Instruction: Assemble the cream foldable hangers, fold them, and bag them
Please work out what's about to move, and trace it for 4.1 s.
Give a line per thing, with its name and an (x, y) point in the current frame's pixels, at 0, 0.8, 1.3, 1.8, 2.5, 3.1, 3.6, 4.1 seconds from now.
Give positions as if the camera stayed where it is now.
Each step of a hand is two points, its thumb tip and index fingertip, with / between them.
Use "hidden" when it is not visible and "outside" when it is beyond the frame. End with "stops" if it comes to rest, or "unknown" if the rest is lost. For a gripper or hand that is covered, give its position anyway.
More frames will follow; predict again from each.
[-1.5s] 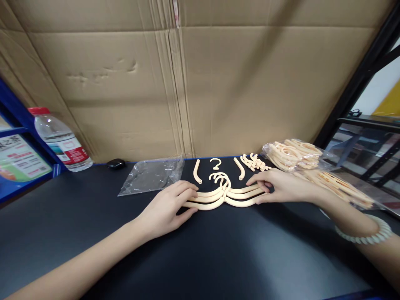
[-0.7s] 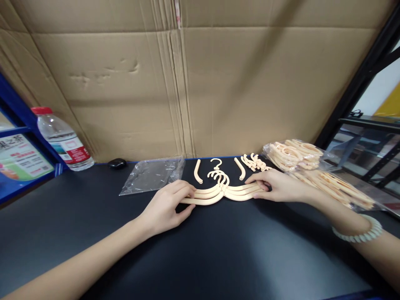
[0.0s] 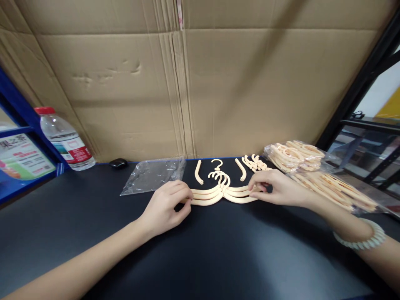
cream hanger hook: (217, 164) (217, 164) (217, 164) (217, 164) (217, 164) (216, 163) (235, 162) (239, 174)
cream hanger arm: (198, 172) (198, 172) (198, 172) (198, 172) (198, 172) (196, 177) (200, 163) (205, 202)
left hand: (188, 199)/(193, 203) (188, 192)/(188, 198) (187, 195)/(187, 204) (187, 193)/(187, 199) (193, 186)/(199, 187) (204, 167)/(201, 161) (205, 166)/(206, 167) (206, 200)/(205, 199)
right hand: (251, 193)/(252, 193) (257, 166)/(259, 172) (256, 166)/(258, 173) (259, 162)/(261, 170) (244, 161)/(244, 167) (211, 164)/(210, 160) (240, 153)/(235, 155) (240, 194)/(244, 186)

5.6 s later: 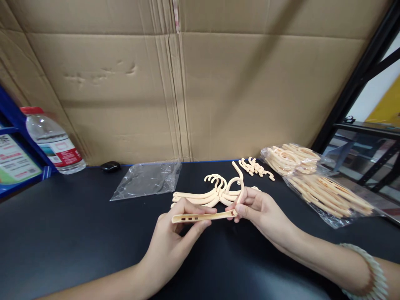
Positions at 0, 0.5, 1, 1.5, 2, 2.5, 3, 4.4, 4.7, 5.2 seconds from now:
cream hanger hook: (239, 188) (237, 191) (229, 196) (217, 193) (217, 191) (217, 192) (220, 208) (213, 181) (224, 174) (220, 189)
cream hanger arm: (204, 217) (202, 218) (193, 213) (189, 209) (189, 206) (189, 206) (190, 208) (179, 198) (193, 195) (195, 216)
cream hanger arm: (239, 171) (239, 171) (239, 171) (238, 172) (238, 164) (238, 172) (235, 193) (241, 204) (245, 196) (246, 209)
left hand: (208, 220)/(205, 220) (208, 217)/(209, 220) (215, 220)/(203, 207) (216, 222)/(201, 212) (215, 221)/(200, 210) (216, 221)/(200, 213) (220, 227)/(201, 218) (207, 202)/(190, 202) (190, 193)/(185, 191) (182, 212)/(178, 213)
right hand: (231, 207)/(241, 210) (230, 209)/(239, 212) (223, 213)/(231, 220) (242, 178)/(236, 178) (247, 164)/(242, 163) (236, 195)/(236, 169) (223, 223)/(218, 200) (247, 210)/(243, 200) (253, 197)/(255, 196) (255, 210)/(256, 208)

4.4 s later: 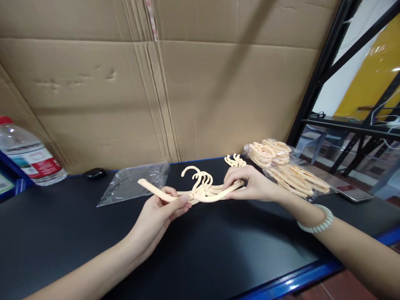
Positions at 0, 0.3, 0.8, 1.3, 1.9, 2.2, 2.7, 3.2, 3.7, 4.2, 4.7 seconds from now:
cream hanger hook: (194, 177) (205, 170) (204, 184) (205, 186) (200, 169) (198, 164) stops
cream hanger arm: (164, 195) (178, 192) (181, 211) (188, 212) (187, 188) (186, 181) (182, 182) stops
cream hanger arm: (221, 195) (226, 188) (228, 200) (227, 203) (212, 184) (209, 177) (216, 177) stops
cream foldable hanger: (205, 196) (205, 196) (205, 196) (204, 195) (200, 179) (198, 173) stops
cream foldable hanger: (204, 191) (204, 191) (204, 191) (202, 191) (199, 176) (198, 170) stops
cream foldable hanger: (202, 187) (202, 187) (202, 187) (201, 187) (199, 172) (197, 168) stops
left hand: (190, 197)/(176, 198) (175, 190)/(171, 190) (170, 210)/(166, 211) (188, 229)/(195, 207) (193, 204)/(189, 181) (193, 193)/(188, 175) (178, 190)/(182, 192) (178, 192)/(172, 201) (176, 189)/(177, 196) (177, 192)/(186, 181) (178, 192)/(184, 179)
right hand: (225, 199)/(223, 191) (233, 188)/(234, 188) (236, 199)/(236, 198) (231, 208)/(224, 191) (206, 193)/(209, 172) (204, 184)/(207, 167) (241, 157)/(237, 161) (244, 159)/(241, 162) (243, 162)/(239, 162) (240, 165)/(237, 166) (242, 158)/(239, 161)

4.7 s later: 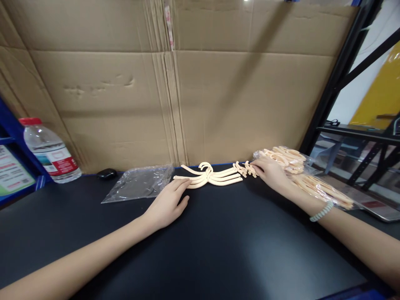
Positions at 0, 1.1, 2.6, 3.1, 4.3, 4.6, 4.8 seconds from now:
cream hanger hook: (208, 170) (209, 166) (204, 171) (203, 165) (207, 184) (205, 190) (204, 189)
cream hanger arm: (192, 186) (191, 191) (189, 192) (189, 192) (190, 204) stops
cream hanger arm: (226, 182) (226, 195) (224, 188) (225, 187) (230, 200) stops
small cream hanger clip: hidden (243, 157) (249, 175) (254, 172) (257, 193) (257, 196) (256, 196)
left hand: (187, 197)/(193, 183) (188, 193)/(195, 191) (187, 194)/(193, 192) (187, 193)/(193, 192) (184, 207)/(187, 207) (182, 210)/(186, 210) (180, 206)/(185, 206)
right hand: (253, 165)/(250, 168) (246, 172)/(243, 170) (243, 183)/(246, 182) (242, 184)/(247, 183) (258, 191)/(258, 190) (256, 197)/(259, 195) (257, 197)/(260, 195)

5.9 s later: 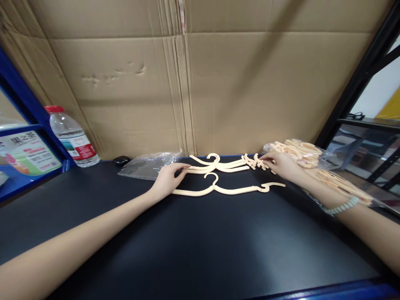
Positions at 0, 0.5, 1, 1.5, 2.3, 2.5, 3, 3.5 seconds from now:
cream foldable hanger: (216, 169) (216, 169) (216, 169) (216, 168) (215, 159) (212, 162) (214, 166) (215, 166)
small cream hanger clip: hidden (255, 161) (254, 159) (257, 154) (269, 158) (268, 157) (265, 159) (268, 157)
right hand: (263, 161)/(257, 162) (256, 166)/(250, 166) (256, 158)/(252, 160) (264, 147)/(261, 145) (259, 161)/(259, 161) (258, 162)/(260, 166) (255, 169)/(258, 171) (257, 168)/(260, 172)

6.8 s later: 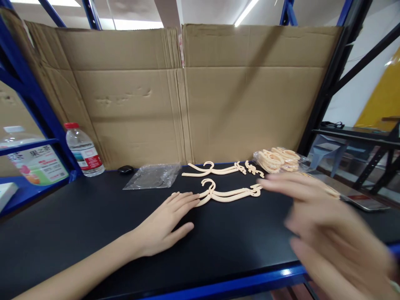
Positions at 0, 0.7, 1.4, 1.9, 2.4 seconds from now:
left hand: (190, 224)/(202, 203) (193, 210)/(198, 187) (183, 195)/(189, 184) (186, 181)/(193, 175) (195, 176)/(198, 173)
right hand: (267, 219)/(247, 204) (227, 194)/(224, 179) (243, 171)/(239, 170) (245, 164)/(242, 165) (241, 171)/(240, 172)

